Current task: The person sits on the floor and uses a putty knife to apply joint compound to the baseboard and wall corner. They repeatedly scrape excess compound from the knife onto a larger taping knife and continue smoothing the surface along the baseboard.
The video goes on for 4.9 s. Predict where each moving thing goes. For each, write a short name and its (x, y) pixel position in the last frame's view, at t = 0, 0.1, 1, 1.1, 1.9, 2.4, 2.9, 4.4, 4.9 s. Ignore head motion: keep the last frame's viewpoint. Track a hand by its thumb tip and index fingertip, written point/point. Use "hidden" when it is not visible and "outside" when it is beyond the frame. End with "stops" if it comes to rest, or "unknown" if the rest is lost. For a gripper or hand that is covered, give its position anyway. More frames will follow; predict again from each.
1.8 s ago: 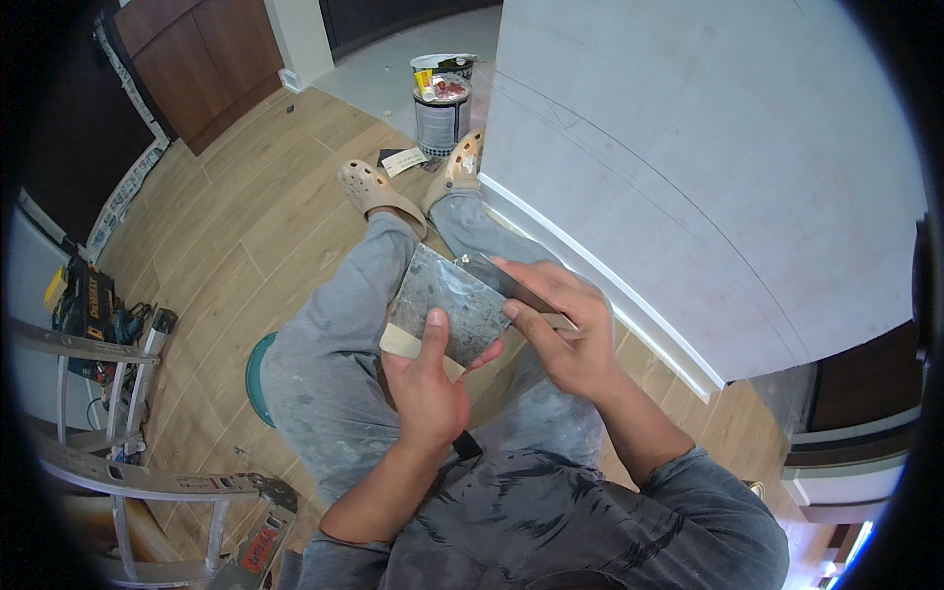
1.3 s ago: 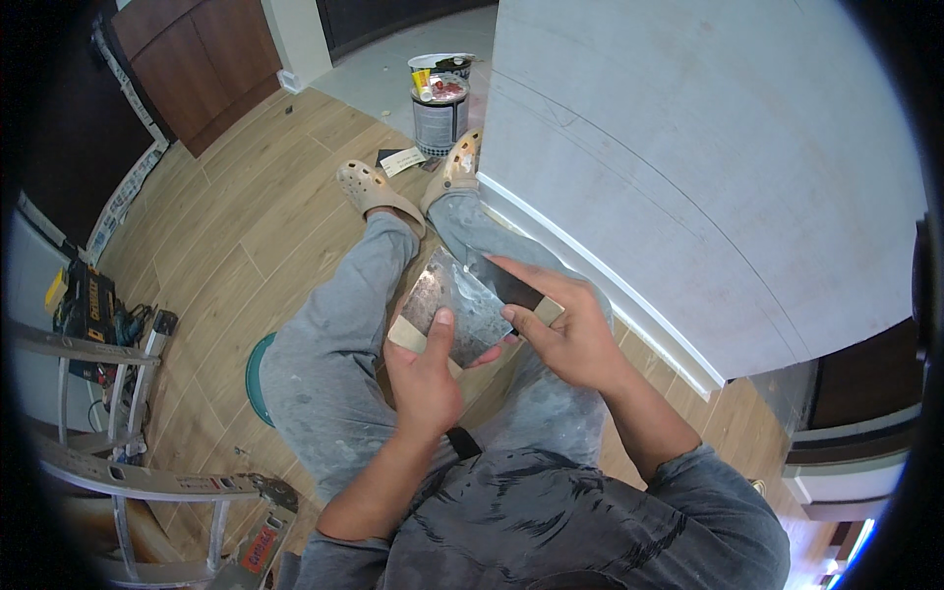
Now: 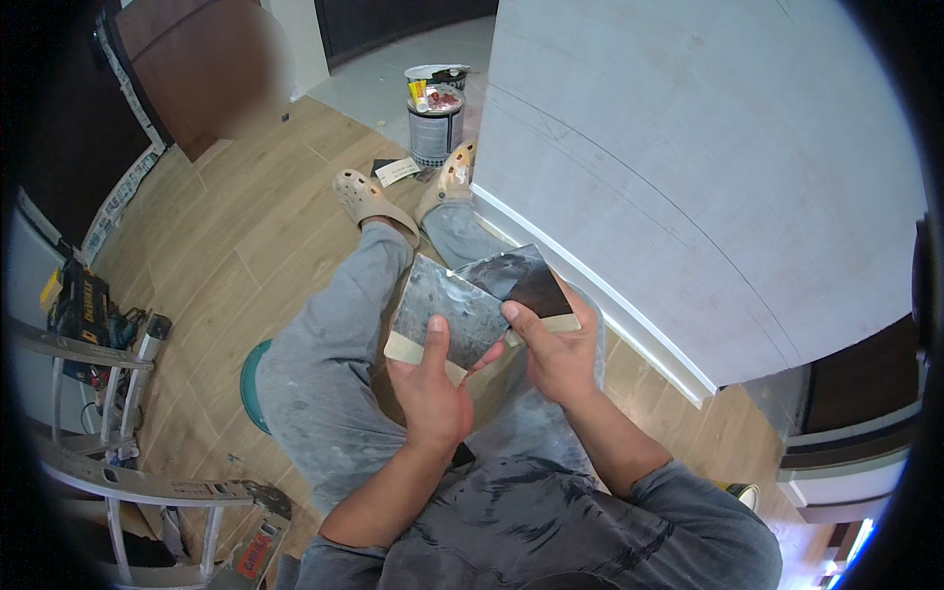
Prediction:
mottled grey steel scraper with cream grip: (447, 316) (447, 315) (407, 278) (411, 285) (384, 293) (424, 315) (487, 337) (397, 76) (396, 90)
dark steel scraper with cream grip: (525, 289) (520, 291) (507, 282) (507, 282) (454, 358) (497, 201) (519, 262) (469, 108) (534, 159)
left hand: (440, 316)/(437, 297) (439, 314)/(436, 294) (400, 280)/(404, 252) (410, 291)/(413, 258) (395, 278)/(421, 291) (408, 299)/(454, 311) (457, 314)/(484, 310) (395, 74)/(393, 75) (390, 93)/(390, 90)
right hand: (505, 310)/(512, 272) (505, 313)/(510, 273) (536, 322)/(482, 298) (530, 322)/(476, 297) (471, 404)/(431, 404) (518, 242)/(508, 192) (540, 232)/(484, 236) (489, 117)/(478, 104) (553, 170)/(541, 157)

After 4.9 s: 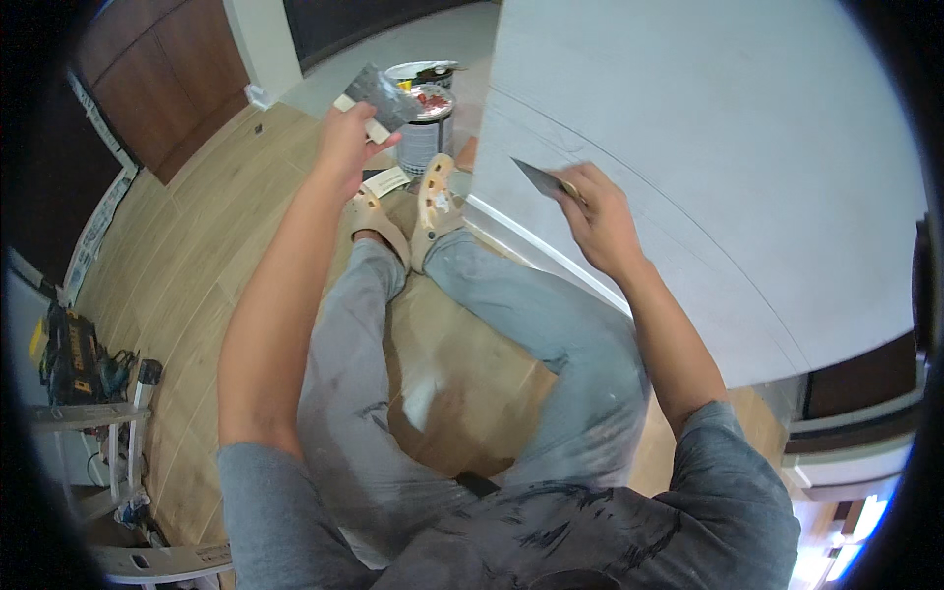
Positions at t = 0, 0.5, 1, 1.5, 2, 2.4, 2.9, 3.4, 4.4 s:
mottled grey steel scraper with cream grip: (378, 102) (439, 82) (717, 162) (770, 320) (530, 149) (404, 118) (386, 126) stops
dark steel scraper with cream grip: (547, 181) (705, 462) (674, 503) (645, 551) (768, 407) (460, 153) (448, 99) (435, 113) (453, 145)
left hand: (372, 106)/(371, 101) (397, 91)/(410, 89) (693, 147)/(706, 155) (766, 307)/(768, 307) (512, 167)/(516, 155) (403, 134)/(405, 121) (371, 150)/(379, 133) (361, 151)/(373, 137) (380, 142)/(386, 139)
right hand: (570, 194)/(555, 178) (698, 468)/(706, 453) (661, 518)/(672, 504) (665, 543)/(663, 539) (758, 422)/(769, 408) (470, 168)/(466, 155) (456, 107)/(460, 102) (456, 118)/(455, 109) (461, 135)/(464, 141)

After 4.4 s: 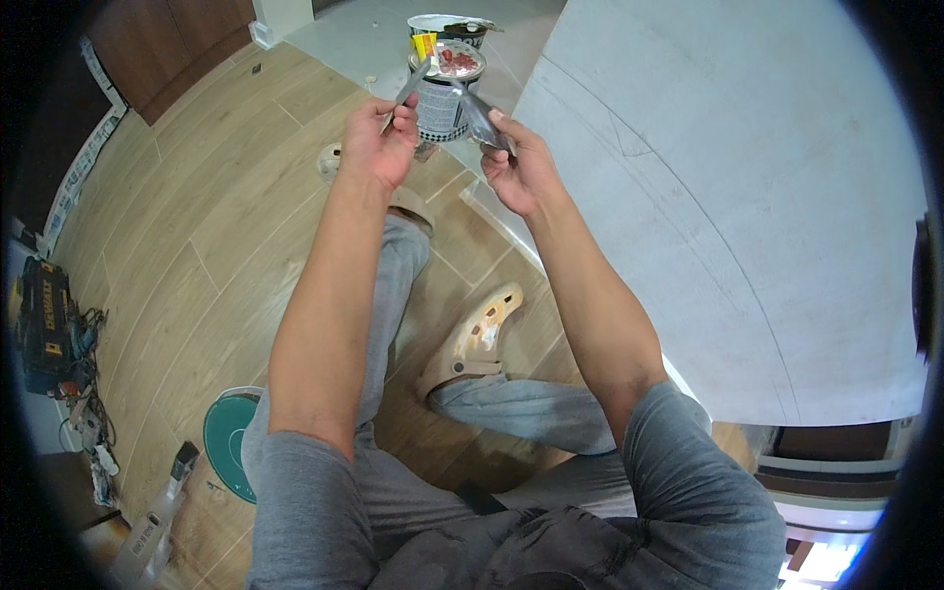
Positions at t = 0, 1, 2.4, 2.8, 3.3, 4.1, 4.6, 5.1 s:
mottled grey steel scraper with cream grip: (407, 91) (587, 171) (537, 201) (679, 321) (670, 280) (628, 250) stops
dark steel scraper with cream grip: (484, 121) (732, 189) (716, 233) (753, 228) (729, 280) (768, 259) (727, 317) (764, 268)
left hand: (392, 103)/(400, 100) (572, 190)/(556, 138) (500, 186)/(527, 169) (657, 278)/(685, 273) (624, 255)/(663, 230) (625, 264)/(596, 206) (633, 271)/(622, 226) (628, 269)/(593, 207)
right hand: (496, 111)/(497, 119) (705, 223)/(754, 164) (704, 280)/(712, 254) (787, 248)/(726, 218) (773, 300)/(729, 191) (761, 290)/(813, 196) (711, 319)/(730, 231) (787, 281)/(775, 217)

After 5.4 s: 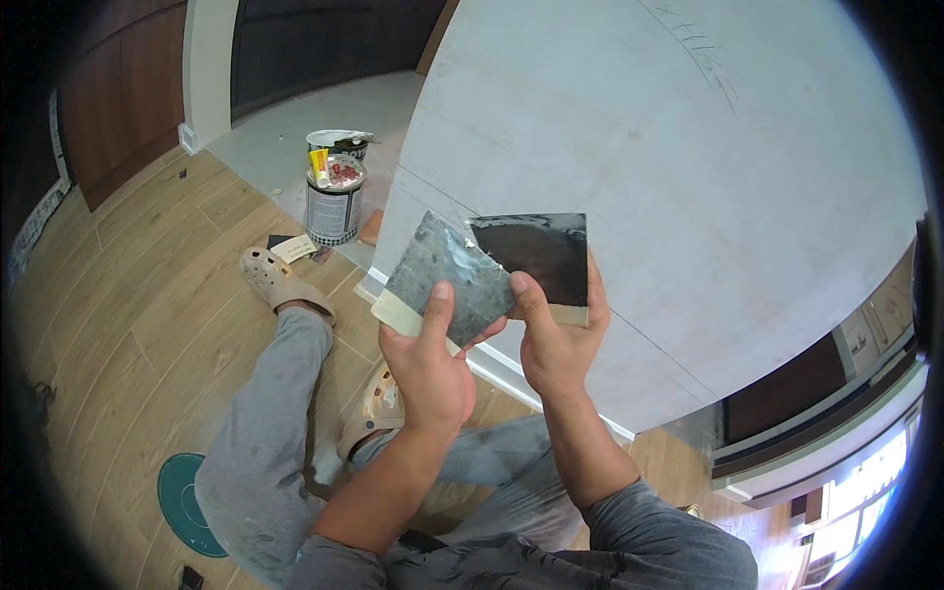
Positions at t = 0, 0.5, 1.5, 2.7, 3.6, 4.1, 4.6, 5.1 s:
mottled grey steel scraper with cream grip: (444, 283) (442, 281) (332, 236) (276, 316) (147, 406) (166, 395) (138, 346) (354, 339)
dark steel scraper with cream grip: (537, 264) (528, 282) (410, 269) (349, 200) (355, 163) (361, 249) (652, 358) (586, 522)
left hand: (444, 285)/(426, 260) (450, 289)/(428, 261) (336, 231)/(331, 224) (270, 312)/(270, 312) (120, 416)/(128, 409) (169, 411)/(174, 414) (144, 365)/(135, 360) (358, 361)/(333, 305)
right hand: (521, 278)/(547, 234) (509, 296)/(516, 245) (441, 285)/(401, 262) (355, 208)/(367, 201) (363, 160)/(342, 146) (373, 250)/(376, 243) (656, 375)/(650, 361) (583, 537)/(604, 517)

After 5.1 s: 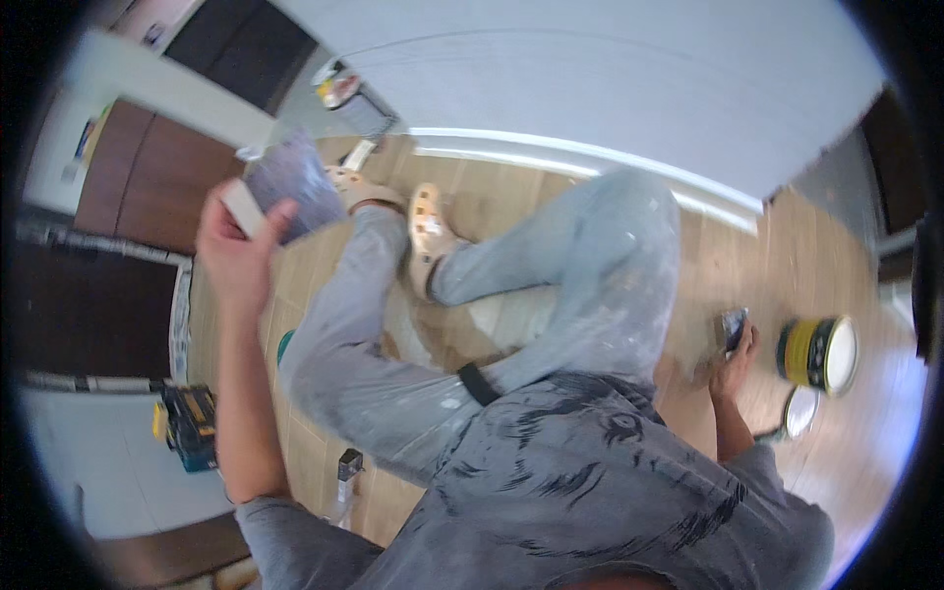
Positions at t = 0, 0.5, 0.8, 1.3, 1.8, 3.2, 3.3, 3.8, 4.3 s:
mottled grey steel scraper with cream grip: (283, 189) (571, 60) (594, 124) (551, 138) (245, 416) (395, 160) (393, 159) (567, 171) (649, 226)
dark steel scraper with cream grip: (732, 329) (724, 367) (721, 365) (724, 358) (700, 382) (852, 399) (856, 387) (815, 338) (817, 389)
open yellow and green can of white compound: (817, 354) (817, 354) (817, 354) (817, 354) (817, 354) (823, 357) (822, 355) (770, 330) (741, 344)
left hand: (288, 200)/(261, 180) (555, 74)/(553, 48) (572, 112)/(578, 99) (565, 126)/(550, 130) (302, 491)/(311, 455) (386, 146)/(391, 160) (385, 147)/(390, 161) (549, 159)/(568, 170) (647, 221)/(653, 231)
right hand: (730, 350)/(750, 323) (717, 389)/(740, 355) (714, 392)/(739, 358) (715, 385)/(740, 353) (678, 406)/(711, 386) (840, 395)/(841, 380) (840, 388)/(837, 376) (803, 352)/(792, 339) (805, 398)/(805, 397)

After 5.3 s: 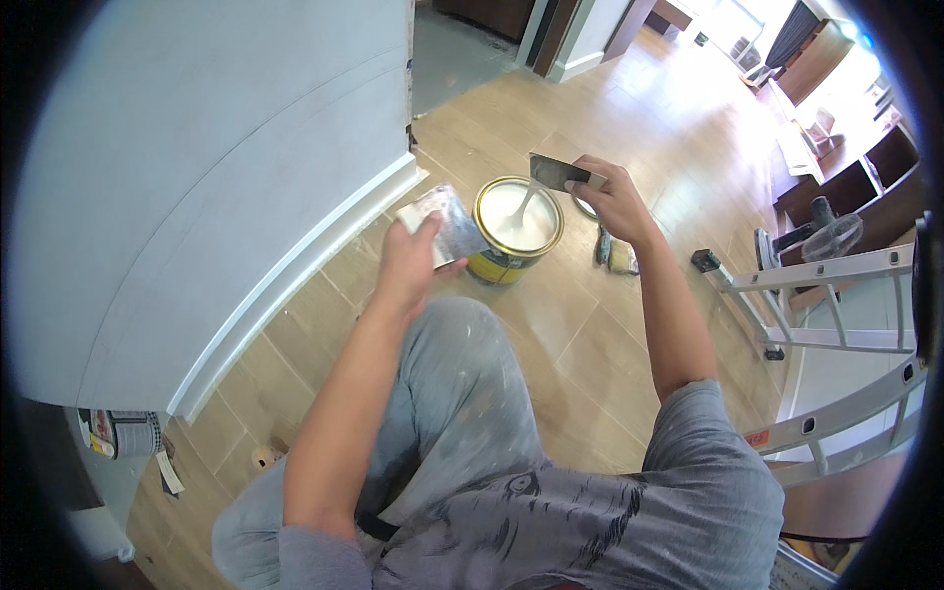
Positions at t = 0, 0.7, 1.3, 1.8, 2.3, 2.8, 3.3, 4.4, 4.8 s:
mottled grey steel scraper with cream grip: (441, 226) (500, 197) (504, 181) (405, 213) (189, 385) (167, 438) (154, 428) (174, 420) (176, 421)
dark steel scraper with cream grip: (565, 174) (563, 209) (575, 183) (549, 184) (309, 193) (175, 379) (241, 296) (326, 271) (303, 263)
left hand: (439, 212)/(442, 208) (482, 181)/(491, 185) (486, 171)/(499, 174) (382, 204)/(397, 201) (163, 384)/(176, 365) (143, 433)/(157, 403) (135, 433)/(140, 419) (161, 421)/(165, 417) (163, 421)/(168, 416)
right hand: (574, 186)/(572, 180) (570, 219)/(551, 193) (569, 201)/(566, 170) (546, 204)/(541, 177) (333, 216)/(295, 172) (209, 366)/(176, 422) (247, 294)/(230, 289) (326, 261)/(328, 264) (284, 274)/(313, 254)

